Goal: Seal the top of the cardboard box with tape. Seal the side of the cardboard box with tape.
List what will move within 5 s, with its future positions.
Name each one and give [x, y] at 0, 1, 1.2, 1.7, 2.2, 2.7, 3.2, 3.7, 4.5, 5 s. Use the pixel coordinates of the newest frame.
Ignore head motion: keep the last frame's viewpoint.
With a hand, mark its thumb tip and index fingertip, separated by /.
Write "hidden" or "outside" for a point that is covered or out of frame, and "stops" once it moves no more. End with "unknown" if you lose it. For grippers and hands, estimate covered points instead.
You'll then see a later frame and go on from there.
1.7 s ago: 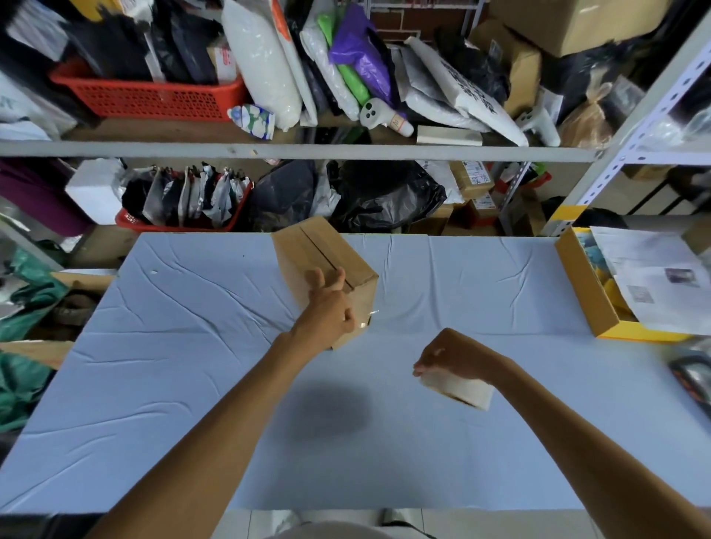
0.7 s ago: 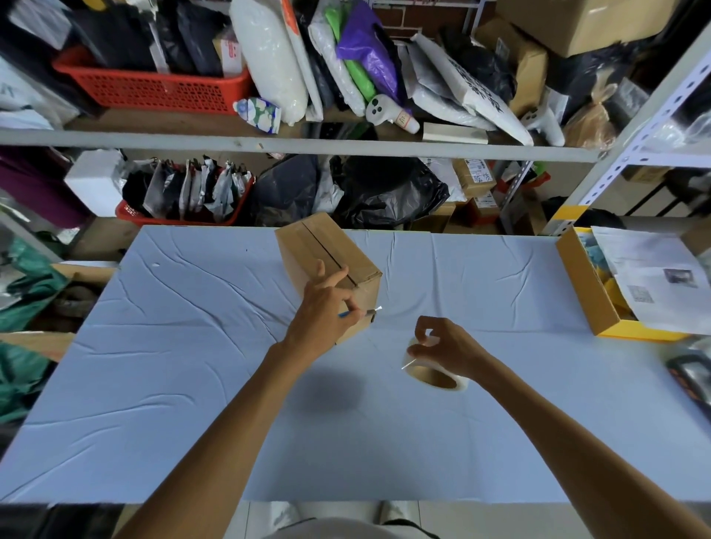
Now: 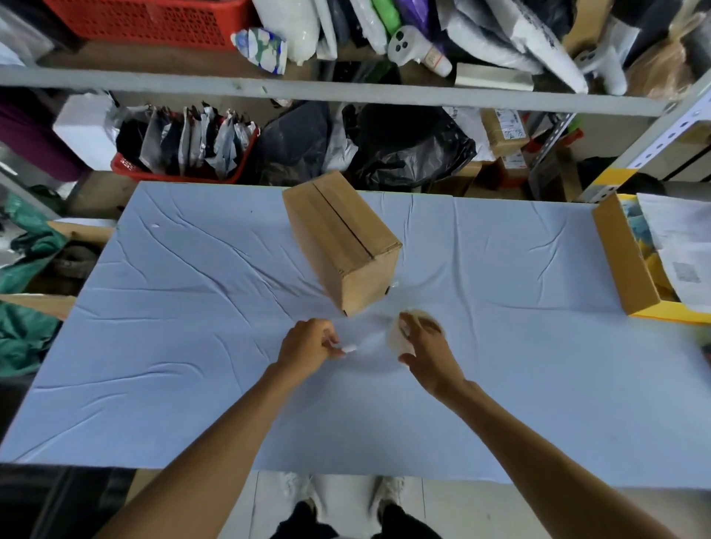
brown cardboard box: [342, 242] [341, 235] [340, 234] [342, 233] [318, 243] [307, 272] [313, 273] stops
roll of clear tape: [416, 336] [411, 344] [411, 344] [411, 344] [411, 344] [408, 344] [449, 260] [454, 242] [461, 306] [441, 325]
small blue-handled knife: [336, 348] [314, 360] stops
left hand: [346, 353]/[335, 346] [380, 259]/[379, 226] [376, 260]/[379, 224] [367, 269]/[377, 225] [378, 290]/[355, 229] [359, 293]/[331, 217] [411, 258]/[403, 226] [410, 240]/[408, 234] [403, 216]/[402, 217] [384, 200]/[385, 204]
right hand: [403, 357]/[402, 312] [405, 261]/[397, 258] [390, 276]/[398, 259] [377, 271]/[409, 236] [391, 253]/[365, 231] [401, 371]/[405, 341] [459, 290]/[450, 273] [470, 277]/[456, 253] [437, 274]/[472, 297] [411, 282]/[450, 297]

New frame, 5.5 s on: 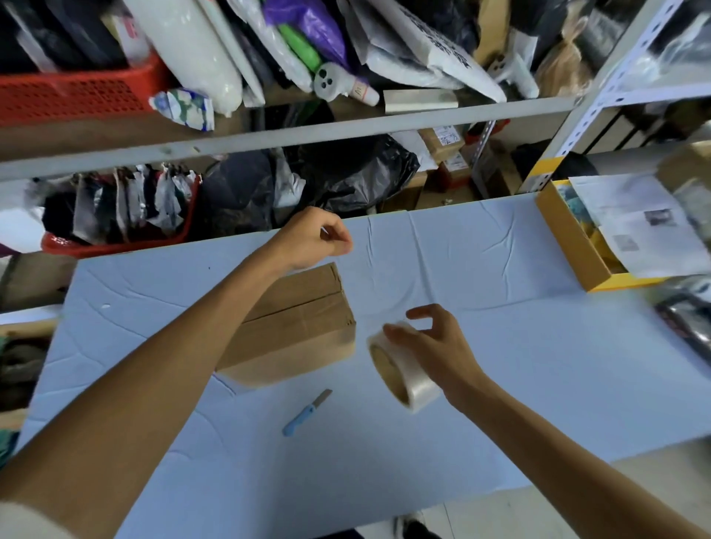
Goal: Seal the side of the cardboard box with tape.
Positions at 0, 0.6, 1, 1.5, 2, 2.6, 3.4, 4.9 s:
brown cardboard box: [289, 325] [289, 325] [289, 325] [289, 325] [289, 325] [289, 328] [283, 339] [273, 315]
roll of clear tape: [403, 368] [386, 374] [378, 372] [379, 368] [381, 367] [383, 365] [376, 341] [390, 365]
left hand: [353, 246]/[350, 245] [335, 250]/[335, 248] [333, 252]/[334, 251] [337, 260]/[337, 258] [340, 259]/[332, 237] [349, 269]/[346, 272] [332, 331]/[340, 284] [328, 307]/[341, 295]
right hand: [387, 322]/[407, 312] [362, 318]/[382, 334] [355, 320]/[362, 332] [354, 321]/[379, 300] [351, 322]/[385, 296] [349, 323]/[388, 297] [350, 303]/[381, 284] [364, 325]/[365, 321]

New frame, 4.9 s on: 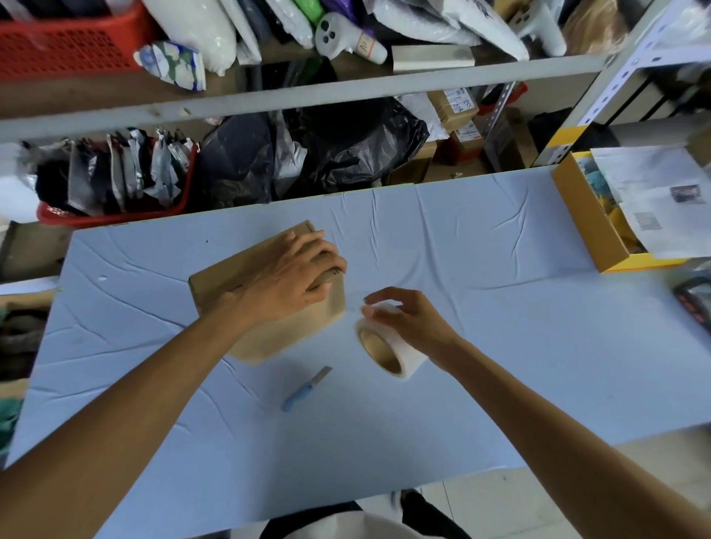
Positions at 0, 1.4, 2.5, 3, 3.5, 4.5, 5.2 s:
roll of clear tape: [390, 345] [388, 355] [388, 373] [390, 382] [386, 388] [371, 378] [419, 395]
small blue-handled knife: [306, 389] [306, 389] [307, 329] [329, 313] [331, 320] hidden [330, 313]
left hand: [327, 283]/[341, 271] [315, 295]/[330, 276] [323, 316]/[318, 323] [339, 306]/[326, 313] [342, 311]/[326, 317] [343, 316]/[331, 297] [339, 308]/[329, 317]
right hand: [364, 303]/[365, 299] [365, 324]/[375, 290] [368, 330]/[375, 309] [367, 334]/[370, 325] [362, 333]/[362, 328] [361, 329]/[353, 319] [399, 366]/[391, 371]

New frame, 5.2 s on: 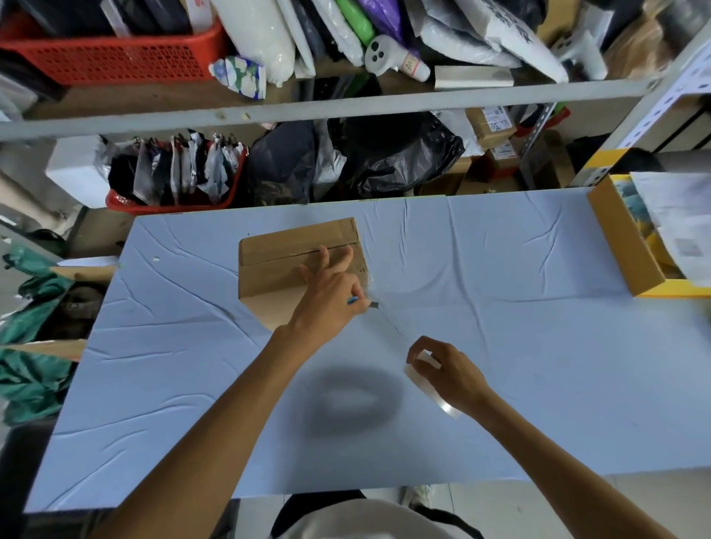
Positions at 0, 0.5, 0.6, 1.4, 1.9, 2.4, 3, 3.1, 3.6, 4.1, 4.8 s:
roll of clear tape: [435, 385] [439, 366] [439, 371] [454, 347] [416, 342] [417, 340] [428, 338] stops
small blue-handled knife: [358, 301] [355, 304] [355, 303] [358, 365] [346, 377] [345, 386] stops
left hand: [366, 299]/[356, 306] [363, 302]/[354, 308] [363, 303]/[354, 307] [371, 368]/[357, 354] [348, 378]/[345, 373] [343, 259]/[345, 253] [356, 276]/[351, 257] [355, 274]/[351, 257] [355, 276]/[351, 256] [360, 275]/[357, 247] [363, 294]/[354, 256]
right hand: [418, 360]/[410, 364] [412, 358]/[426, 357] [410, 365]/[421, 361] [418, 354]/[423, 342] [404, 360]/[395, 340] [396, 343]/[392, 343] [399, 340]/[389, 334] [399, 338]/[384, 335] [397, 302]/[386, 286] [383, 290]/[374, 273] [372, 291]/[377, 278]

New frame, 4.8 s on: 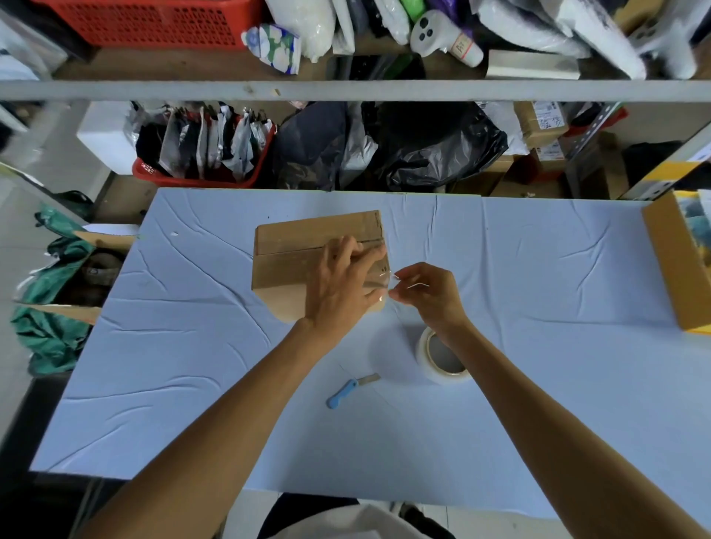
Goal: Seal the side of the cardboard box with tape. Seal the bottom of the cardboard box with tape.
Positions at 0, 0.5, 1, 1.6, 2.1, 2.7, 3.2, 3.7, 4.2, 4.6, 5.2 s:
brown cardboard box: [319, 264] [319, 265] [318, 265] [324, 267] [332, 271] [320, 281] [325, 287] [324, 289] [316, 298] stops
roll of clear tape: [447, 353] [447, 353] [447, 353] [447, 353] [447, 353] [447, 353] [447, 353] [449, 341] [473, 235] [467, 245] [458, 250]
left hand: [381, 298]/[375, 257] [378, 293]/[373, 254] [376, 279]/[377, 253] [343, 265]/[316, 223] [302, 250]/[283, 219] [326, 312]/[351, 235] [364, 303]/[341, 232] [380, 308]/[358, 231] [428, 251]/[441, 199] [434, 272]/[435, 216] [431, 307]/[436, 230]
right hand: [391, 296]/[397, 282] [405, 302]/[401, 303] [376, 267]/[374, 272] [392, 253]/[400, 242] [351, 320]/[367, 244] [377, 301]/[389, 245] [388, 304]/[398, 265] [448, 372]/[444, 350] [470, 274]/[467, 252] [461, 280]/[455, 262] [439, 274]/[445, 265]

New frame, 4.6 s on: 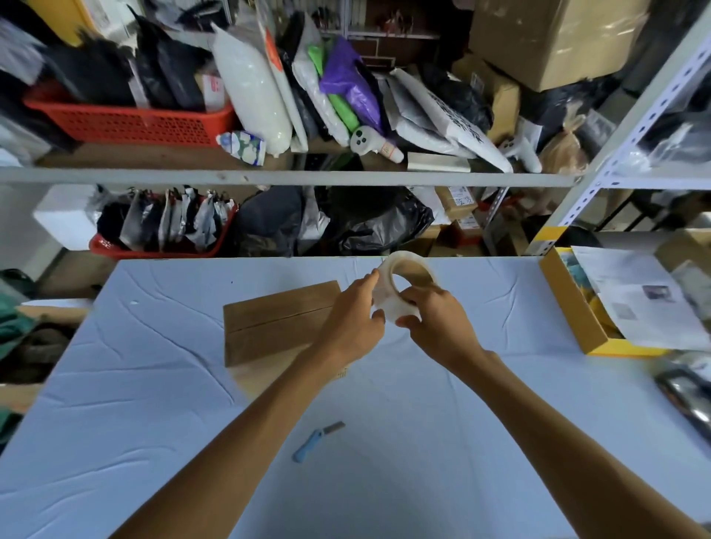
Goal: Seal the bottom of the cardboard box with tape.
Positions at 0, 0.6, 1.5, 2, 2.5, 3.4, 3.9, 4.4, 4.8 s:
roll of clear tape: [403, 287] [396, 289] [391, 304] [393, 316] [392, 306] [383, 316] [381, 309] [393, 316] [404, 313]
left hand: [381, 310]/[378, 267] [381, 337]/[379, 275] [397, 302]/[378, 271] [379, 302]/[374, 297] [385, 317]/[378, 278] [377, 331]/[368, 299] [379, 306]/[380, 311] [394, 312]/[389, 314] [385, 316]/[388, 310]
right hand: [403, 315]/[397, 302] [385, 311]/[389, 304] [395, 330]/[385, 319] [381, 338]/[371, 310] [386, 332]/[383, 304] [386, 321]/[392, 290] [401, 309]/[416, 277] [412, 306]/[405, 307] [435, 303]/[420, 300]

